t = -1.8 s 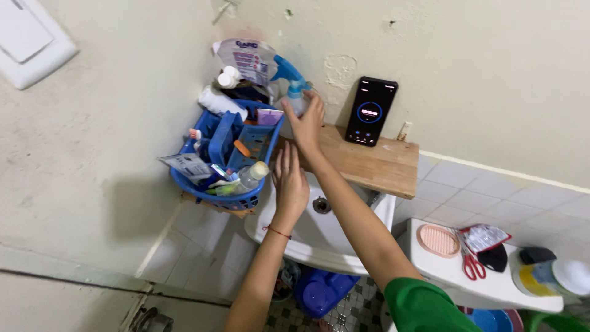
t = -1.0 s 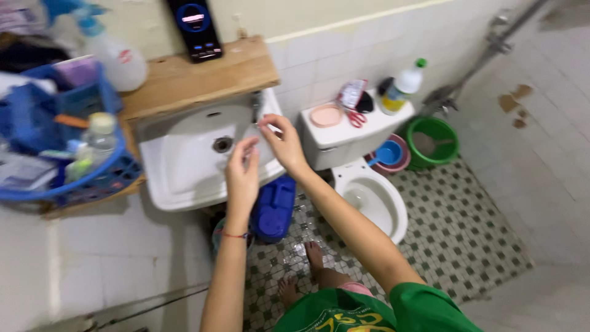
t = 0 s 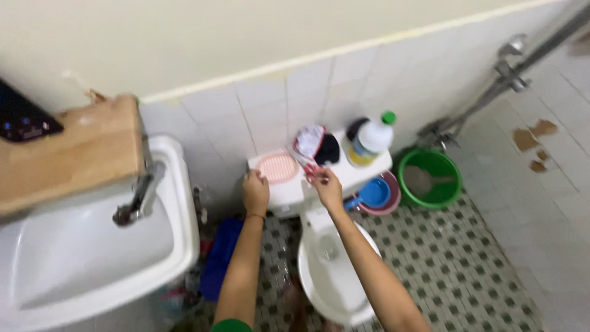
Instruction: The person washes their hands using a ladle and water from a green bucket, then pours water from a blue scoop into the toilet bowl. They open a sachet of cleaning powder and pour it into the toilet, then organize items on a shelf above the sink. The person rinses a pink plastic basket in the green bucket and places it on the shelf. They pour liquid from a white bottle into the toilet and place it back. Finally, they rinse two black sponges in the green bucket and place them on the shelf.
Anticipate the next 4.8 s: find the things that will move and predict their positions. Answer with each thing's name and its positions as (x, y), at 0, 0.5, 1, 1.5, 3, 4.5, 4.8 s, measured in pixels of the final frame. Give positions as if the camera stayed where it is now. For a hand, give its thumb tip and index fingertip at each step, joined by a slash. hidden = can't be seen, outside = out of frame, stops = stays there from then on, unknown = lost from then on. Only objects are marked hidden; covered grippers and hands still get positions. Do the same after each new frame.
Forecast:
pink slotted soap dish: (277, 168) (263, 172) (321, 178) (467, 204) (401, 202) (401, 207) (407, 206)
red-handled scissors: (310, 171) (300, 165) (295, 168) stops
left hand: (263, 177)/(259, 174) (248, 177)/(246, 177) (299, 187)/(290, 179) (443, 212)/(434, 207) (398, 201)/(391, 203) (394, 210)/(388, 210) (401, 205)/(395, 206)
right hand: (311, 179)/(315, 174) (306, 172)/(310, 169) (347, 190)/(348, 186) (454, 215)/(448, 213) (405, 197)/(401, 200) (411, 187)/(411, 189) (411, 193)/(407, 195)

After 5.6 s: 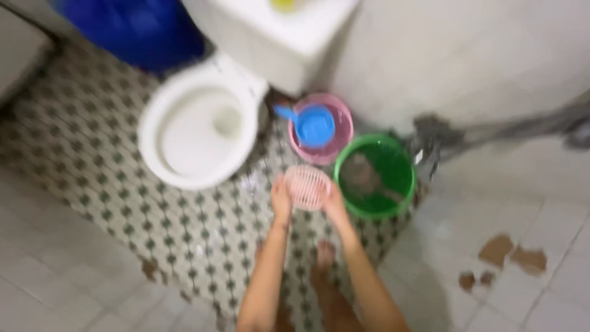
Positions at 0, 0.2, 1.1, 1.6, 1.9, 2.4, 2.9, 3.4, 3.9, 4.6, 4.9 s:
pink slotted soap dish: (307, 187) (252, 186) outside hidden hidden outside outside stops
white bleach bottle with green cap: (283, 4) (283, 4) (283, 4) (283, 4) (283, 4) (283, 4) (283, 4) (283, 4) (283, 4) (327, 33) (324, 28)
left hand: (283, 178)/(285, 173) (224, 170)/(241, 168) outside outside outside outside outside outside outside outside outside
right hand: (318, 188)/(320, 179) (263, 191)/(267, 174) outside outside outside outside outside outside outside outside outside

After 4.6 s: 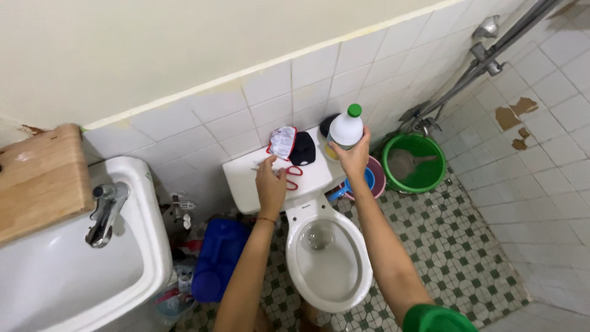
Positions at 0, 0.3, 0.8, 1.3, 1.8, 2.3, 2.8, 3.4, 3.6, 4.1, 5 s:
white bleach bottle with green cap: (345, 132) (344, 132) (335, 186) (369, 247) (364, 314) (387, 320) (385, 273) (386, 281) (360, 265) (395, 304) (430, 292)
left hand: (282, 169)/(275, 159) (307, 173)/(304, 163) (356, 131)/(360, 117) (371, 227)/(380, 212) (372, 266)/(346, 259) (308, 235)/(307, 232) (270, 257)/(271, 255) (273, 255)/(273, 253) (276, 254)/(277, 251) (279, 257)/(281, 256) (325, 268)/(326, 261)
right hand: (330, 144)/(365, 126) (327, 147)/(368, 125) (334, 209)/(338, 165) (347, 264)/(392, 237) outside/(390, 307) outside/(393, 296) (365, 268)/(366, 252) (366, 274)/(372, 258) (349, 273)/(356, 244) (381, 315)/(393, 281) (404, 297)/(457, 288)

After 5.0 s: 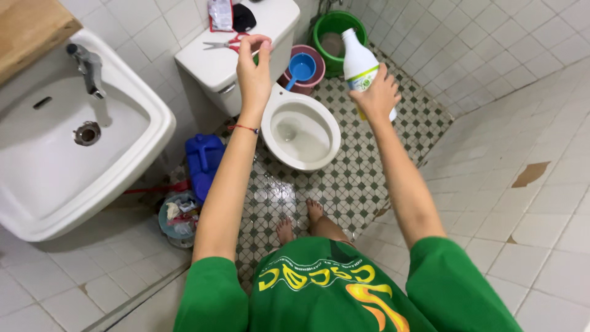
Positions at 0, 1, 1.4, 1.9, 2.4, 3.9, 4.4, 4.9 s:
white bleach bottle with green cap: (365, 74) (345, 74) (381, 38) (415, 6) (366, 35) (240, 157) (235, 147) (223, 134)
left hand: (265, 44)/(265, 43) (352, 10)/outside outside outside outside (260, 172)/(246, 167) (248, 164)/(236, 154) (243, 155)/(227, 151)
right hand: (351, 95)/(383, 63) (322, 104)/(345, 52) (339, 75)/(376, 27) (361, 59)/(377, 4) (325, 91)/(319, 39) (240, 160)/(241, 150) (236, 143)/(237, 143) (230, 151)/(230, 148)

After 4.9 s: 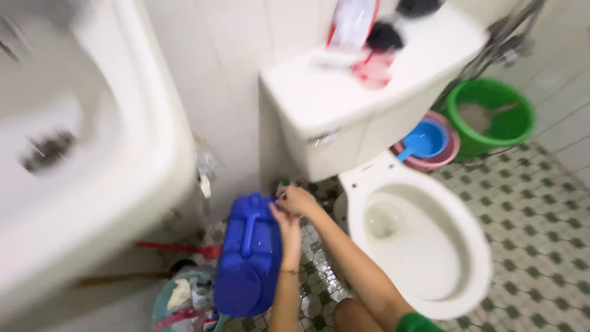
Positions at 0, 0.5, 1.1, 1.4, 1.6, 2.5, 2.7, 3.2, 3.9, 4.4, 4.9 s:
red-handled scissors: (362, 67) (362, 67) (362, 67) (362, 67) (362, 67) (362, 67) (362, 67) (344, 75) hidden hidden hidden
red and white sachet: (353, 22) (353, 22) (340, 12) outside hidden hidden hidden hidden hidden hidden hidden
left hand: (297, 214)/(273, 200) (360, 121)/(348, 93) (339, 87)/(329, 65) outside unknown
right hand: (278, 202)/(279, 197) (389, 68)/(392, 60) (351, 23)/(355, 23) outside unknown

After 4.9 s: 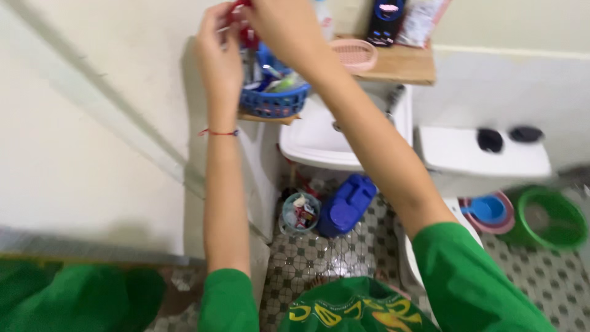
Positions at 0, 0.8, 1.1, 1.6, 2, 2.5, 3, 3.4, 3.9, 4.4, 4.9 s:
red-handled scissors: (244, 26) (252, 103) (252, 103) hidden hidden hidden hidden hidden hidden hidden hidden
flat black scrubber pad: (490, 140) (490, 140) (490, 140) (490, 140) (464, 147) (463, 155) (586, 206) outside (546, 227) (508, 239) (491, 248)
left hand: (232, 22)/(231, 6) (230, 58)/(222, 32) (314, 73)/(309, 42) (482, 141)/(488, 129) (470, 157)/(474, 151) (461, 134)/(463, 128) outside outside (553, 224)/(544, 218) (509, 234)/(502, 229) (492, 243)/(482, 245)
right hand: (242, 11)/(250, 13) (249, 59)/(247, 35) (312, 61)/(315, 54) (516, 140)/(515, 140) (475, 156)/(476, 141) (473, 150)/(467, 149) (576, 209)/(578, 207) outside (569, 217)/(569, 213) (532, 230)/(532, 232) (512, 226)/(510, 223)

